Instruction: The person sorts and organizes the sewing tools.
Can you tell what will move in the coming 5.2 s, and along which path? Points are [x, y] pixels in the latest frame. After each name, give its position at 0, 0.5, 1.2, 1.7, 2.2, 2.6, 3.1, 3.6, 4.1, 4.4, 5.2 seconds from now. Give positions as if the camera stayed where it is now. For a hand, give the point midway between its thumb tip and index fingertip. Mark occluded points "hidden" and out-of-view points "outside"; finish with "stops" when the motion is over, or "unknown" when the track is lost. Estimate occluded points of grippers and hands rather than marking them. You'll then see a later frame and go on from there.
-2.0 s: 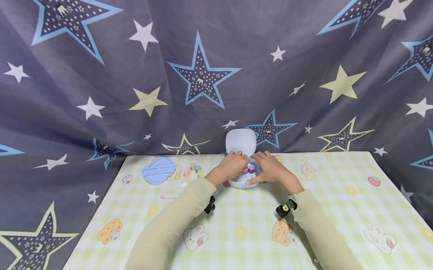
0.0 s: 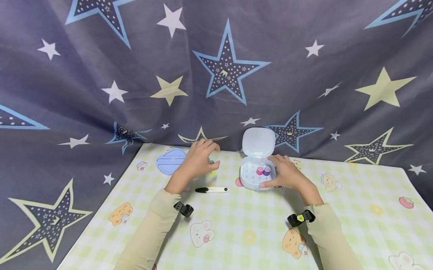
yellow thread spool: [214, 173] [214, 173] [214, 167] [214, 167] [215, 166] [216, 164] [218, 163] [230, 154] [251, 150] [252, 155] [253, 161]
left hand: [214, 155] [210, 154] [210, 167] [207, 167] [208, 168] [209, 168] [213, 163] [221, 153] [241, 151] [243, 155] [249, 162]

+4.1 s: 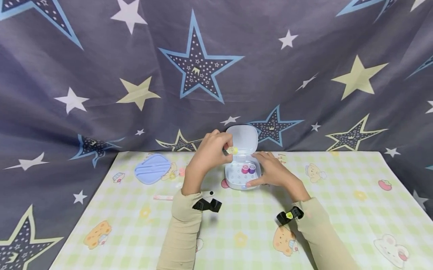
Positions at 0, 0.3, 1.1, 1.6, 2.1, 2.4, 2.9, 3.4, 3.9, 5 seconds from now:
yellow thread spool: [233, 151] [235, 155] [236, 161] [236, 162] [238, 164] stops
left hand: [223, 152] [226, 155] [233, 162] [231, 163] [232, 165] stops

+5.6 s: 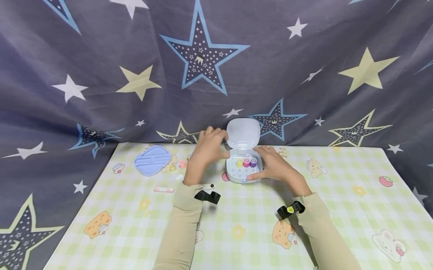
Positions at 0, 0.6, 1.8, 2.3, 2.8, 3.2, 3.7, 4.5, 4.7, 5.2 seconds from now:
peach-pink thread spool: [183, 164] [183, 164] [183, 164] [183, 164] [183, 163] [183, 163] [183, 162] [198, 155] [213, 155] [232, 158]
left hand: [222, 147] [194, 143] [177, 161] [177, 162] [177, 163] [177, 163] [177, 163] [194, 154] [206, 153] [225, 158]

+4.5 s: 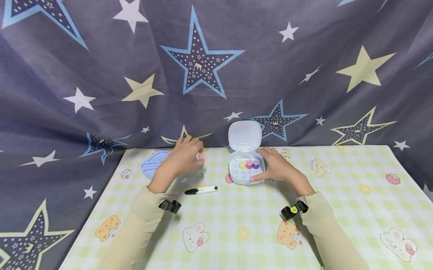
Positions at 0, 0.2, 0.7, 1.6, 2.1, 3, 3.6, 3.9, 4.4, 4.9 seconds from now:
peach-pink thread spool: [201, 157] [215, 157] [234, 160] [237, 159] [236, 160] stops
left hand: [197, 157] [209, 155] [228, 160] [232, 160] [231, 160] [232, 162] [232, 163] stops

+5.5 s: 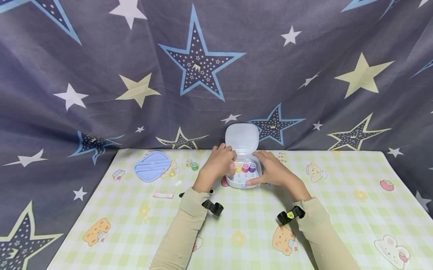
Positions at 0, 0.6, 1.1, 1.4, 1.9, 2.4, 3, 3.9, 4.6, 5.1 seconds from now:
green thread spool: [194, 167] [194, 167] [194, 167] [194, 167] [194, 167] [194, 167] [198, 168] [206, 163] [226, 159] [240, 164]
left hand: [228, 165] [219, 147] [193, 156] [190, 162] [189, 164] [191, 165] [193, 166] [199, 160] [221, 157] [239, 160]

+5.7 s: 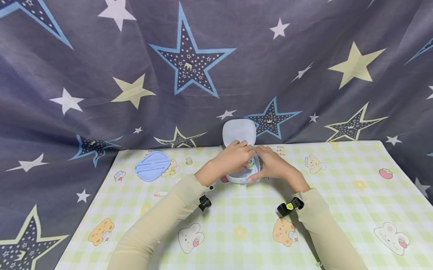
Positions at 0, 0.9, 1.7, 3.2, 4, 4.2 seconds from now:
left hand: [245, 160] [247, 167] [248, 167] [226, 149] [187, 155] [185, 158]

